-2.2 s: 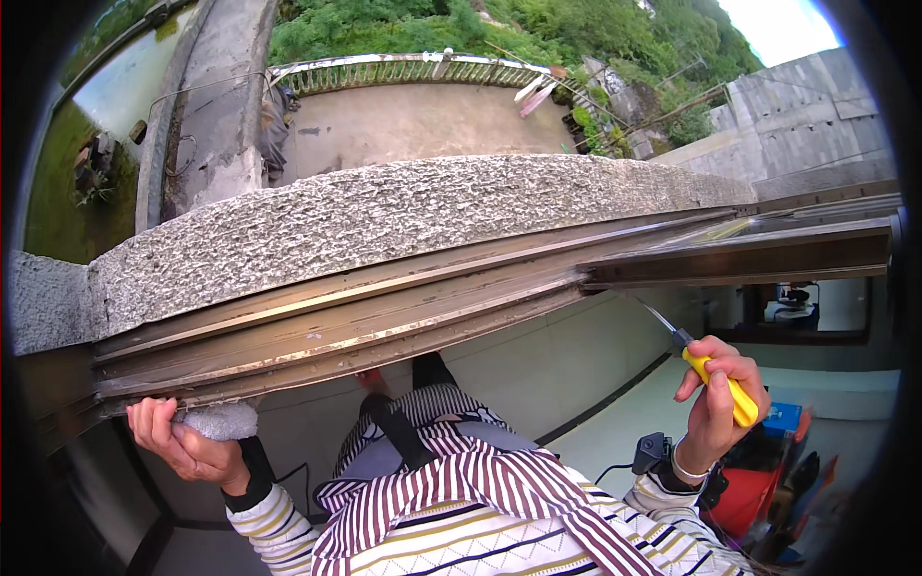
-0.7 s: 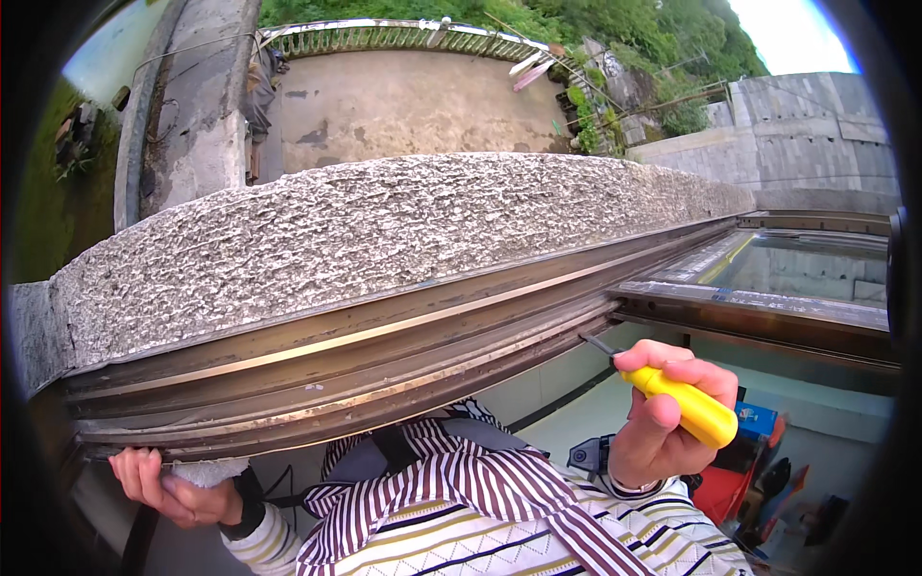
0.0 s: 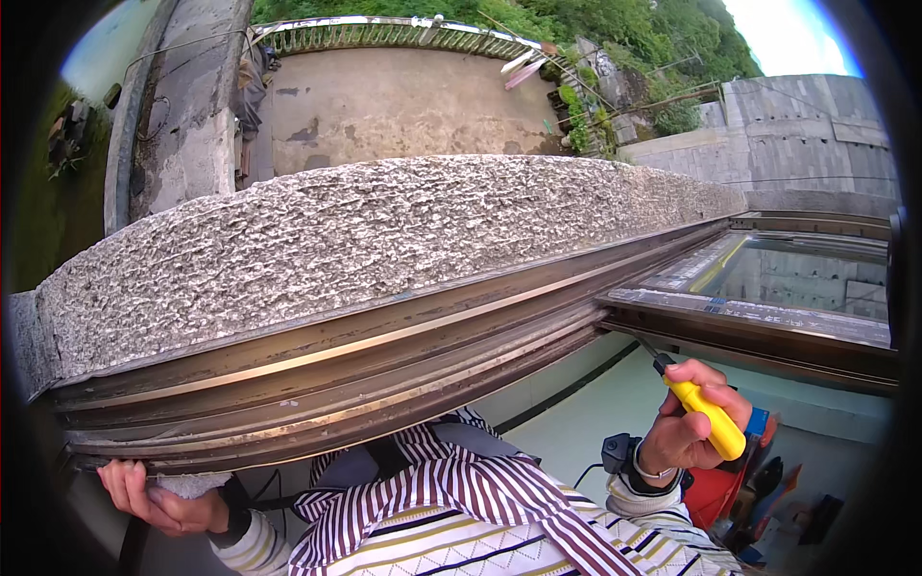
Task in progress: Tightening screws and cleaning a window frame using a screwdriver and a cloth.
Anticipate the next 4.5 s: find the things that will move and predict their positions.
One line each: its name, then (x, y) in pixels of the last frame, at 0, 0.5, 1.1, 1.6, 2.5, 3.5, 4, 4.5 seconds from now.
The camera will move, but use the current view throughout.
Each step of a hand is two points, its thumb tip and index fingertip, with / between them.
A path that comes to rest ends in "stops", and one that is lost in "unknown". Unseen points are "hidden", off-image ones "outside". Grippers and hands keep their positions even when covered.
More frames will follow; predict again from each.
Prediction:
yellow-handled screwdriver: (687, 393) (647, 390) (626, 416) (685, 417) (723, 390) (696, 384) (683, 382) (617, 418)
light gray cloth: (193, 484) (191, 490) (198, 483) (196, 473) (180, 457) (178, 450) (180, 452) (185, 459)
left hand: (155, 494)/(124, 460) (153, 499)/(123, 468) (165, 494)/(133, 461) (157, 484)/(128, 452) (140, 471)/(113, 439) (137, 464)/(115, 437) (140, 467)/(118, 439) (144, 472)/(125, 444)
right hand: (697, 445)/(717, 385) (593, 382)/(653, 361) (614, 489)/(648, 377) (752, 483)/(734, 397) (741, 435)/(738, 375) (697, 328)/(718, 316) (682, 357)/(685, 353) (541, 433)/(618, 407)

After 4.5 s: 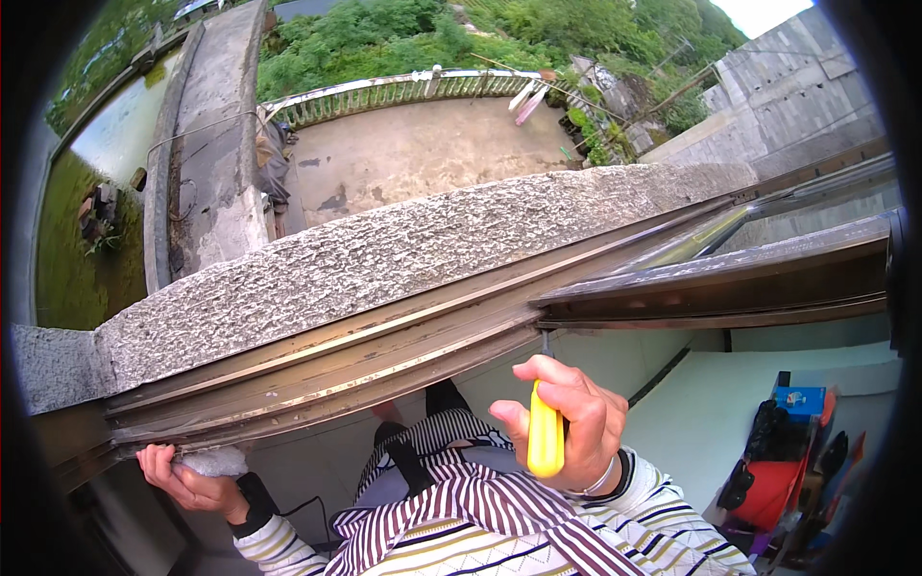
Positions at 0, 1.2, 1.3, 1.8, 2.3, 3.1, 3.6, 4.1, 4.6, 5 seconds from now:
yellow-handled screwdriver: (546, 410) hidden hidden hidden hidden (667, 352) (601, 332) (510, 364) (611, 336) (524, 375)
light gray cloth: (213, 462) (213, 459) (211, 454) (214, 452) (212, 457) (217, 457) (220, 455) (215, 458) (259, 499) (239, 491)
left hand: (177, 467)/(164, 445) (177, 466)/(160, 441) (174, 462)/(159, 438) (172, 460)/(160, 438) (176, 464)/(163, 441) (184, 462)/(171, 441) (191, 462)/(178, 441) (187, 466)/(148, 433) (216, 509)/(204, 491) (201, 488)/(187, 469)
right hand: (473, 427)/(537, 398) (740, 321)/(749, 293) (739, 310)/(741, 287) (708, 287)/(715, 263) (695, 285)/(695, 273) (710, 324)/(688, 332) (630, 323)/(616, 332) (539, 358)/(533, 356) (645, 338)/(640, 322) (552, 383)/(551, 357)

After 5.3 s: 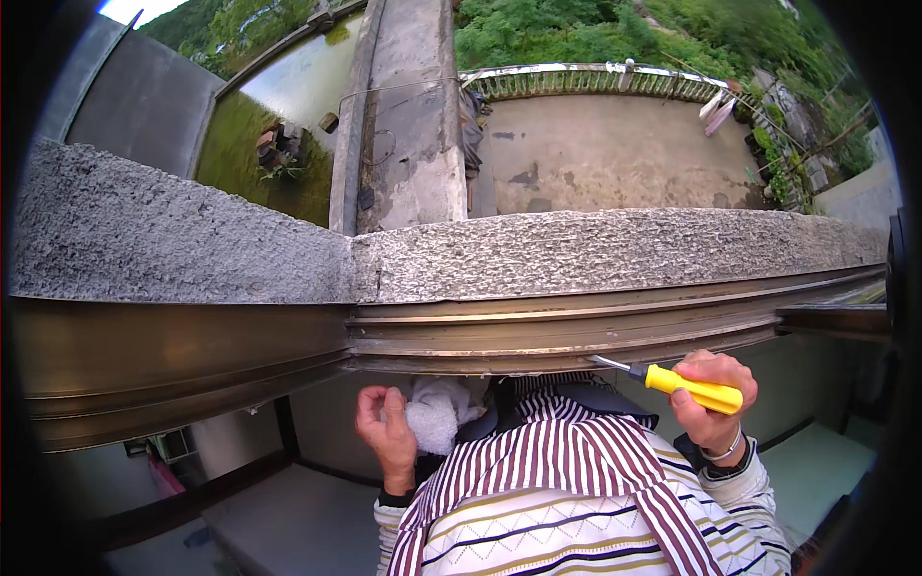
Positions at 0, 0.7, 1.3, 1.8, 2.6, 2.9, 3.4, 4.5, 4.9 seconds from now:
yellow-handled screwdriver: (666, 380) (500, 388) (508, 364) (482, 368) (458, 365) (503, 284) (481, 360) (521, 300) (522, 317)
light gray cloth: (438, 413) (455, 404) (427, 400) (429, 407) (437, 406) (427, 408) (429, 407) (436, 406) (428, 416)
left hand: (393, 389)/(391, 393) (422, 371)/(422, 375) (383, 371)/(386, 381) (418, 386)/(393, 366) (411, 382)/(396, 365) (398, 385)/(368, 365) (406, 371)/(400, 364) (412, 377)/(393, 344) (407, 397)/(379, 391)
right hand: (677, 392)/(690, 369) (513, 410)/(504, 382) (575, 389)/(537, 366) (521, 387)/(502, 364) (494, 386)/(476, 362) (529, 322)/(519, 288) (528, 381)/(500, 359) (554, 335)/(540, 297) (585, 345)/(537, 315)

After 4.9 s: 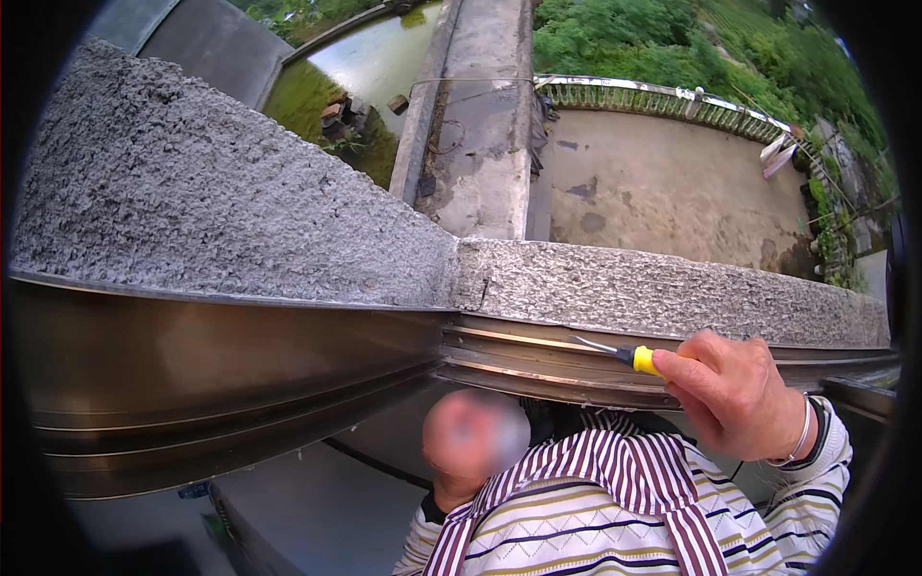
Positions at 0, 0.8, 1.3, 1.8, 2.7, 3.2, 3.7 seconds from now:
yellow-handled screwdriver: (641, 359) (577, 346) (513, 332) (510, 330) (538, 332) (516, 342) (563, 345)
light gray cloth: (507, 432) (528, 420) stops
left hand: (487, 410)/(463, 401) (501, 389)/(495, 388) (505, 387)/(499, 384) stops
right hand: (686, 393)/(660, 362) (621, 383)/(585, 342) (558, 364)/(519, 325) (562, 368)/(524, 319) (586, 365)/(548, 330) (535, 376)/(517, 331) (606, 390)/(571, 344)

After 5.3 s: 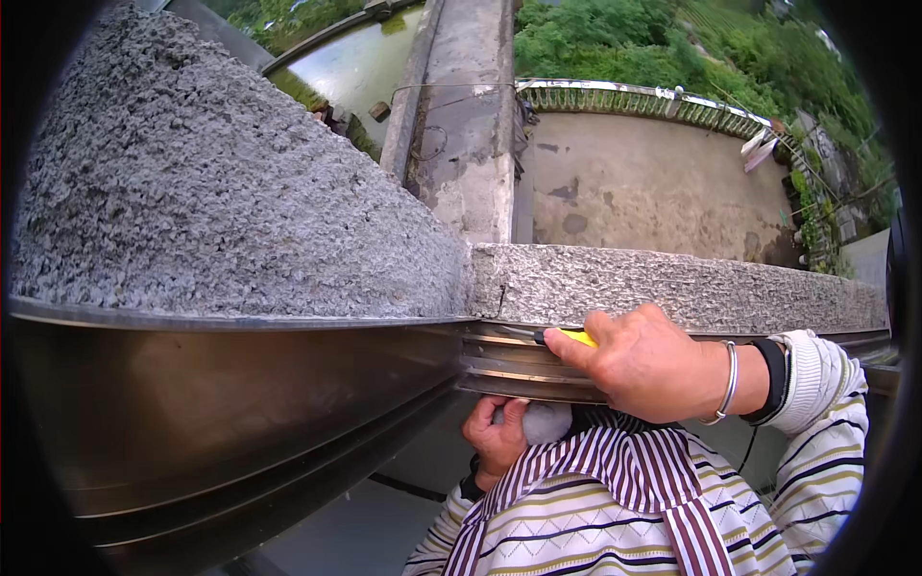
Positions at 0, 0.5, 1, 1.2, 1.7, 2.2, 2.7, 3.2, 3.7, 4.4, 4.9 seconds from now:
yellow-handled screwdriver: (556, 337) (532, 322) (528, 329) (547, 321) (534, 330) (529, 348) (504, 348) (536, 341) (533, 343) (543, 349) (529, 349)
right hand: (599, 373)/(580, 341) (563, 354)/(544, 318) (585, 345)/(575, 320) (595, 335)/(590, 308) (600, 355)/(578, 323) (568, 372)/(556, 331) (552, 381)/(523, 336) (591, 354)/(593, 331) (581, 365)/(577, 341) (558, 361)/(587, 356) (542, 364)/(572, 359)

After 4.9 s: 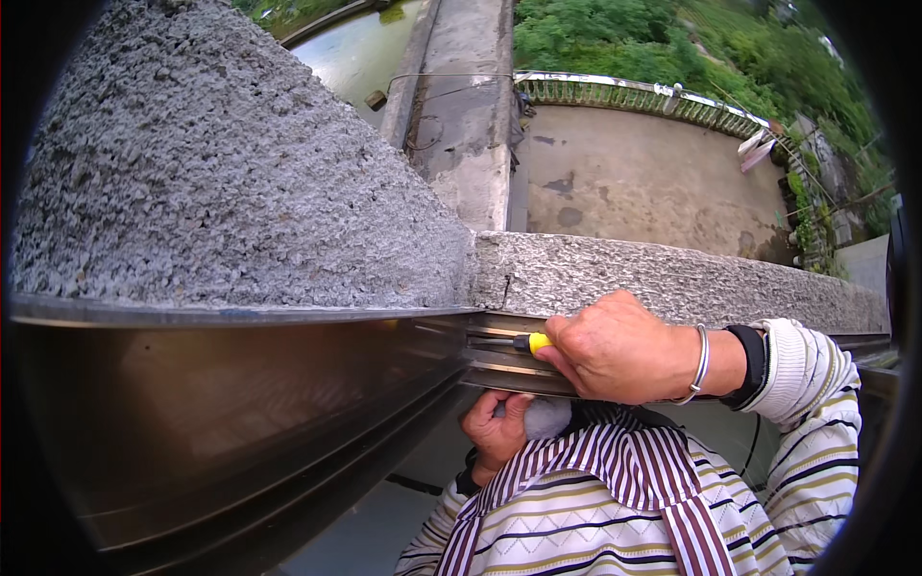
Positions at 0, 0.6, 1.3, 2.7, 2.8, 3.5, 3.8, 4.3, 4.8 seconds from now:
yellow-handled screwdriver: (534, 343) (570, 322) (589, 358) (524, 391) (523, 392) (754, 446) (786, 401) (755, 438) (786, 428)
light gray cloth: (545, 418) (543, 417) hidden (534, 425) (534, 426) (555, 451) (608, 460) (678, 451) (683, 446)
left hand: (524, 388)/(517, 388) (521, 386)/(515, 386) (522, 409)/(506, 396) (514, 390)/(510, 388) (513, 390)/(510, 389) (503, 438)/(507, 450) (583, 446)/(578, 446) (669, 432)/(662, 429) (679, 424)/(677, 421)
right hand: (548, 358)/(577, 354) (588, 323)/(612, 341) (632, 374)/(618, 347) (557, 417)/(552, 389) (555, 421)/(550, 392) (738, 431)/(753, 419) (774, 421)/(792, 398) (755, 439)/(763, 426) (780, 449)/(792, 428)

